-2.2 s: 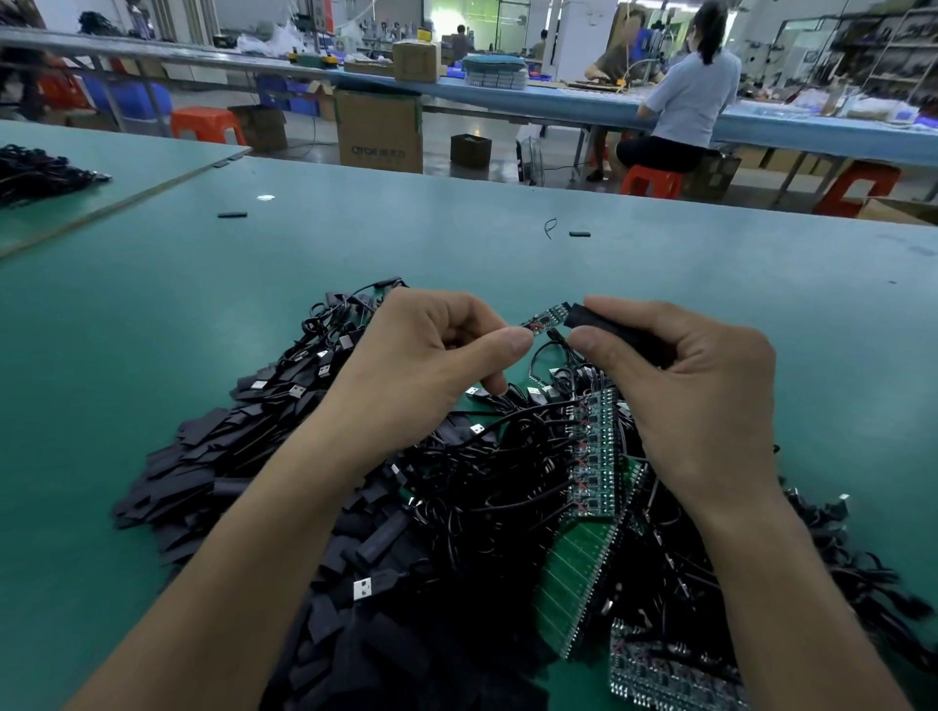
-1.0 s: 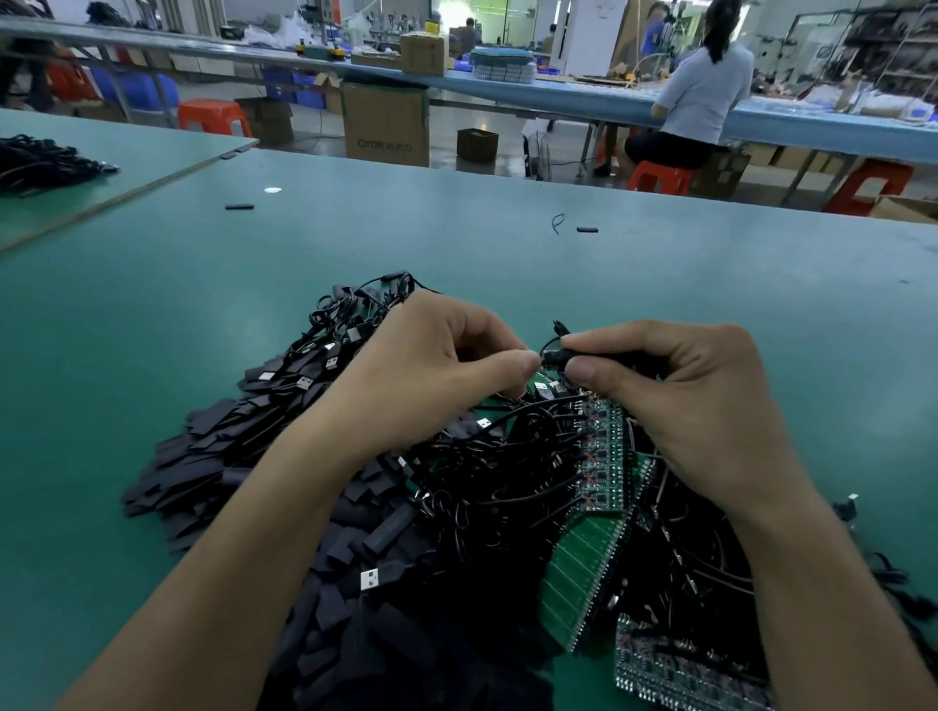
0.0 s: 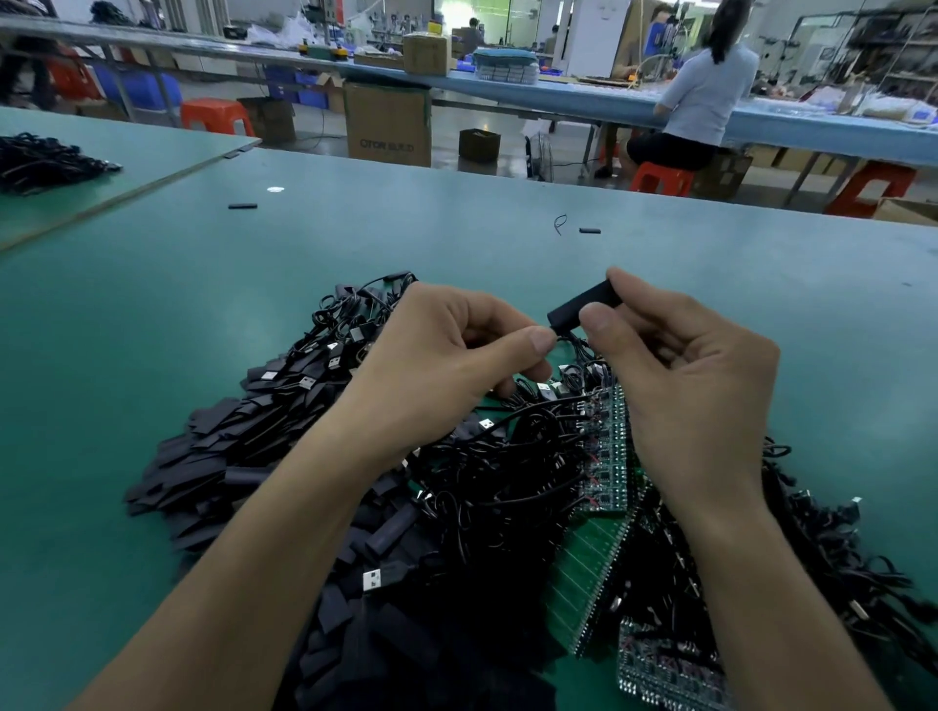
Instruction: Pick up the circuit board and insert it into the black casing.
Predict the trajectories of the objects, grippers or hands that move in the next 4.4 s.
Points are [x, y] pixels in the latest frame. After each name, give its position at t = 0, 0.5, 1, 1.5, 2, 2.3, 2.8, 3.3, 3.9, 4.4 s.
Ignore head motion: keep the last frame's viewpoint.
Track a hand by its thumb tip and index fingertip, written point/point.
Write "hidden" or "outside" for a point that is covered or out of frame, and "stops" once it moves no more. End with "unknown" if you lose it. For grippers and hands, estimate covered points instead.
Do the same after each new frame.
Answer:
small circuit board with black USB cable: [553, 328] [551, 329] [490, 297] [437, 300] hidden hidden hidden hidden hidden hidden
black sleeve casing: [583, 305] [584, 305] [573, 259] [445, 291] hidden hidden hidden hidden hidden hidden
small circuit board with black USB cable: hidden hidden hidden hidden [550, 337] [549, 342] [424, 228] [339, 191] [339, 201] [478, 272]
strip of joined circuit boards with cables: [604, 449] [604, 449] [604, 449] [606, 408] [580, 385] [573, 392] [605, 393] [602, 404] [599, 417] [599, 417]
left hand: [545, 339]/[543, 358] [548, 336]/[547, 355] [500, 337]/[488, 322] [436, 249]/[410, 231] [562, 341]/[547, 349] [549, 346]/[547, 365] [423, 230]/[436, 263] [313, 176]/[340, 191] [308, 201]/[326, 195] [466, 271]/[456, 277]
right hand: [585, 306]/[616, 257] [590, 302]/[611, 263] [623, 305]/[653, 268] [564, 392]/[576, 321] [535, 371]/[556, 347] [531, 382]/[546, 375] [570, 359]/[595, 361] [497, 351]/[498, 314] [392, 478]/[366, 466] [545, 325]/[543, 300]

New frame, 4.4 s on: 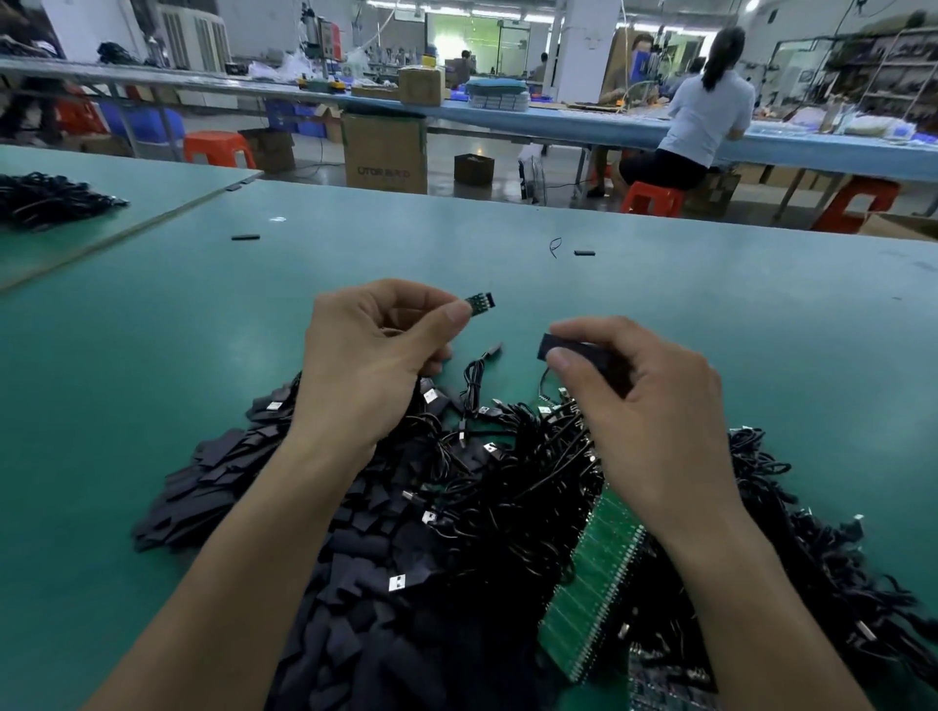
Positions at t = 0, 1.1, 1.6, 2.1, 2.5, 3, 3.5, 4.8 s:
small circuit board with black USB cable: [478, 305] [537, 354] [540, 381] [544, 381] [538, 378] [542, 378] [542, 380] [491, 344]
black sleeve casing: [580, 355] [592, 363] [593, 390] [597, 385] [588, 385] [597, 384] [587, 386] [575, 311]
left hand: [466, 305]/[457, 311] [528, 354]/[514, 368] [540, 376]/[529, 368] [543, 373]/[517, 404] [530, 379]/[520, 404] [518, 381]/[526, 401] [526, 384]/[531, 406] [487, 362]/[489, 368]
right hand: [543, 355]/[541, 332] [550, 362]/[556, 316] [545, 393]/[534, 364] [553, 382]/[549, 364] [545, 386]/[543, 358] [555, 379]/[552, 357] [547, 380]/[550, 347] [627, 316]/[642, 298]

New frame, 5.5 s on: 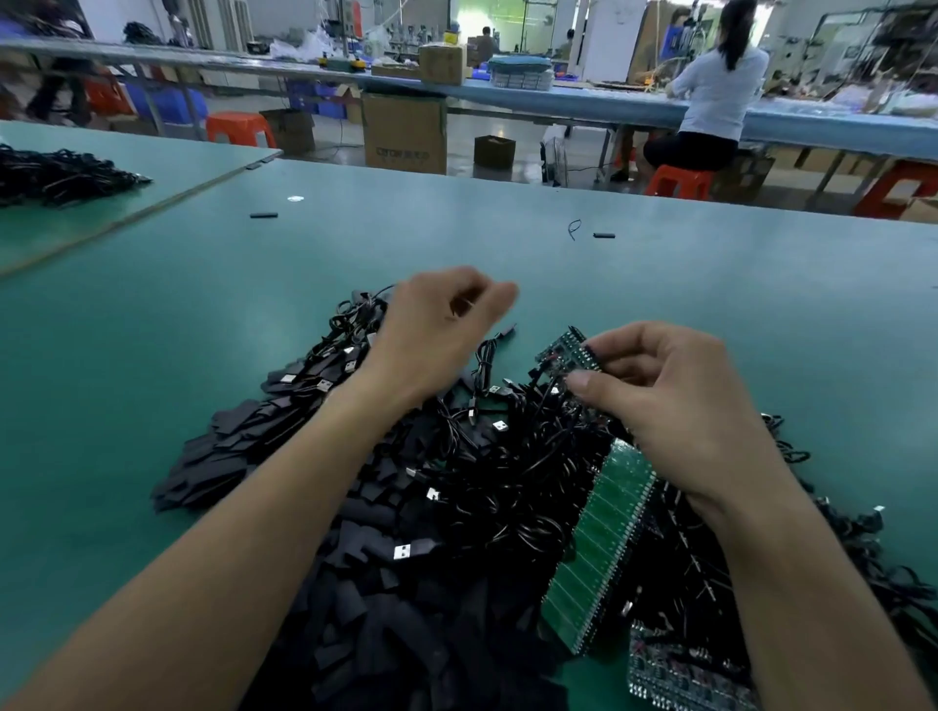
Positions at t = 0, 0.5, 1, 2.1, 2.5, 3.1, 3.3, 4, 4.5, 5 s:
black sleeve casing: [506, 296] [451, 303] [451, 303] [451, 303] [451, 303] [451, 303] hidden hidden hidden hidden
small circuit board with black USB cable: [563, 343] [541, 351] [544, 361] [412, 252] [289, 178] [432, 261] [447, 241] [256, 223] [362, 214] [353, 190]
strip of joined circuit boards with cables: [577, 371] [561, 376] [561, 387] [651, 354] [702, 367] [656, 373] [678, 395] stops
left hand: [509, 286]/[497, 310] [550, 356]/[539, 366] [544, 367]/[541, 385] [405, 249]/[404, 267] [273, 179]/[277, 206] [424, 273]/[456, 262] [442, 259]/[478, 246] [270, 236]/[292, 206] [354, 220]/[358, 235] [352, 203]/[350, 214]
right hand: [559, 374]/[581, 358] [540, 382]/[550, 363] [555, 397]/[554, 390] [632, 325]/[660, 322] [711, 329]/[736, 329] [623, 371]/[632, 316] [484, 381]/[497, 333] [502, 383]/[505, 398] [473, 377]/[445, 367] [422, 429]/[420, 408]

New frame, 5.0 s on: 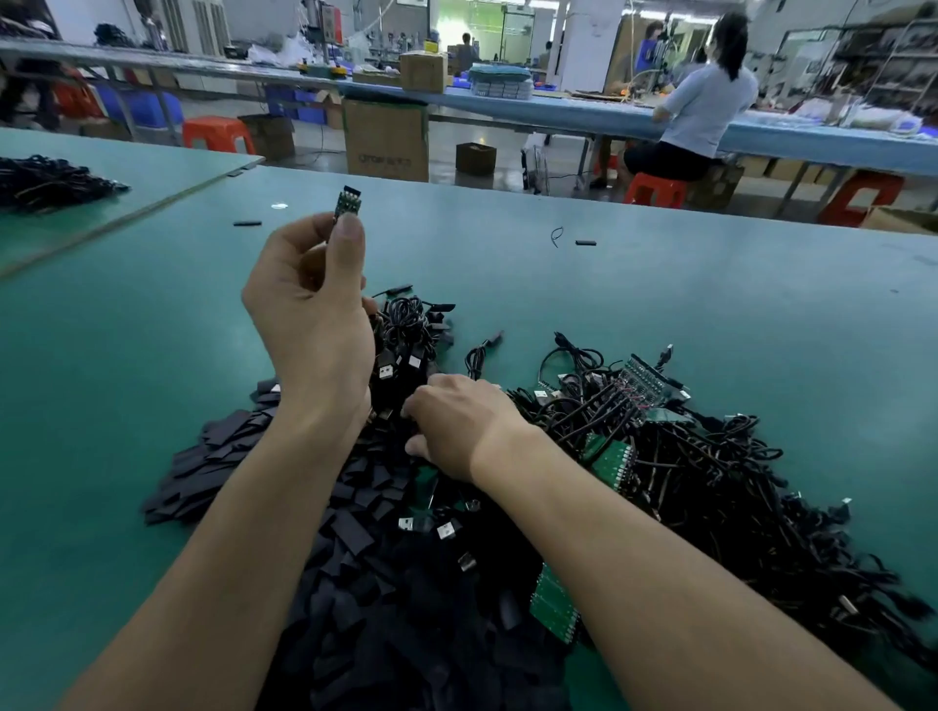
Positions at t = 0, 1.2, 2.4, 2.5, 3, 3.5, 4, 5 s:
small circuit board with black USB cable: [347, 204] [519, 328] [542, 325] [543, 326] [539, 331] [546, 331] [543, 359] [538, 352]
black sleeve casing: hidden [599, 310] [597, 335] [599, 336] [590, 339] [594, 337] [579, 364] [586, 354]
left hand: [346, 216]/[344, 227] [502, 333]/[505, 316] [526, 332]/[527, 324] [526, 332]/[528, 324] [524, 331]/[524, 338] [526, 335]/[531, 336] [534, 358]/[527, 350] [521, 359]/[520, 370]
right hand: [413, 435]/[411, 414] [605, 308]/[595, 290] [562, 338]/[577, 306] [564, 333]/[577, 306] [553, 347]/[568, 308] [562, 339]/[578, 300] [538, 371]/[541, 343] [551, 360]/[555, 326]

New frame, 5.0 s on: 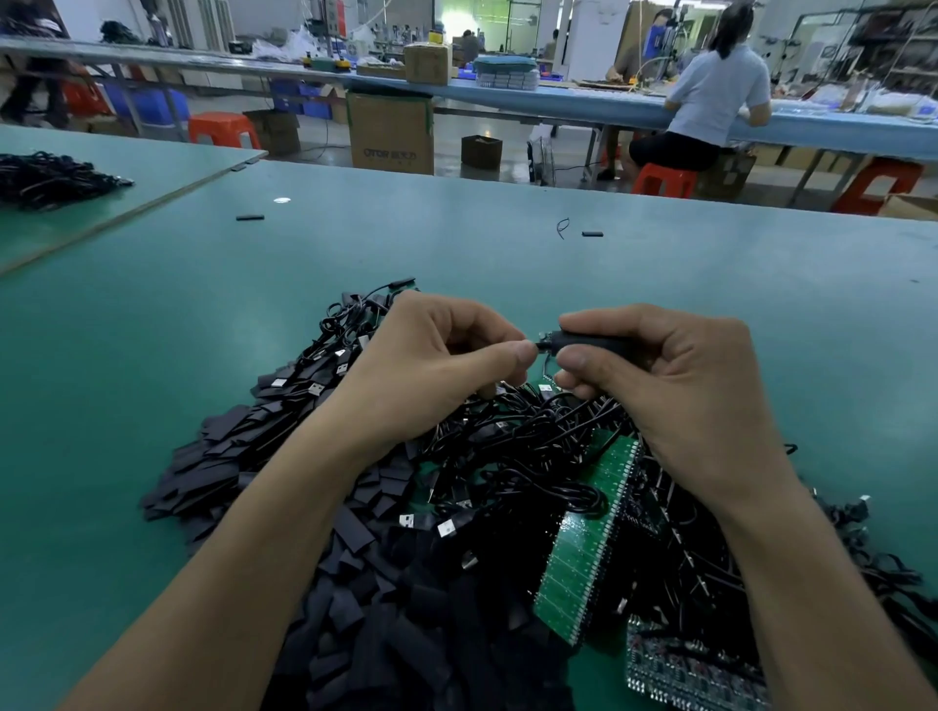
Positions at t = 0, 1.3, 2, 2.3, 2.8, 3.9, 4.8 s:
small circuit board with black USB cable: [542, 344] [538, 330] [561, 334] [424, 224] hidden hidden hidden
black sleeve casing: [592, 346] [566, 305] [620, 304] [452, 195] hidden hidden hidden
small circuit board with black USB cable: hidden hidden hidden hidden [585, 316] [444, 240] [393, 217]
strip of joined circuit boards with cables: hidden hidden [636, 391] [636, 391] [600, 342] [621, 344] [641, 367]
left hand: [524, 352]/[524, 363] [527, 336]/[535, 354] [545, 368]/[534, 371] [425, 234]/[418, 258] [444, 254]/[454, 268] [447, 244]/[468, 272] [375, 230]/[375, 193]
right hand: [555, 353]/[559, 317] [570, 314]/[590, 264] [654, 281]/[660, 274] [634, 332]/[650, 306] [595, 336]/[602, 323] [604, 321]/[610, 325] [384, 452]/[388, 453]

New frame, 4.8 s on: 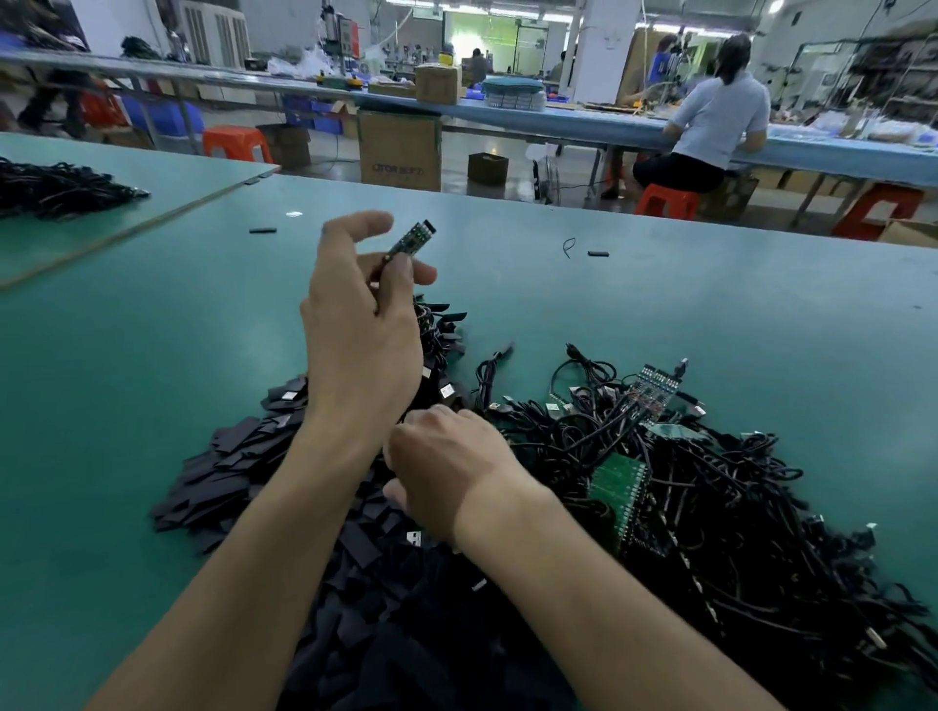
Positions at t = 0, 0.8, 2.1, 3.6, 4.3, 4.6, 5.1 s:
small circuit board with black USB cable: [412, 240] [511, 291] [558, 345] [554, 376] [555, 363] [560, 365] [474, 279]
black sleeve casing: hidden [594, 341] [614, 355] [595, 379] [582, 338] [584, 334] [506, 232]
left hand: [394, 252]/[395, 217] [492, 301]/[498, 291] [541, 352]/[545, 350] [546, 378]/[540, 404] [554, 365]/[554, 388] [559, 373]/[560, 393] [480, 304]/[477, 292]
right hand: [393, 468]/[398, 469] [576, 338]/[569, 309] [578, 360]/[586, 312] [559, 385]/[556, 350] [582, 343]/[604, 314] [580, 335]/[603, 298] [680, 300]/[676, 289]

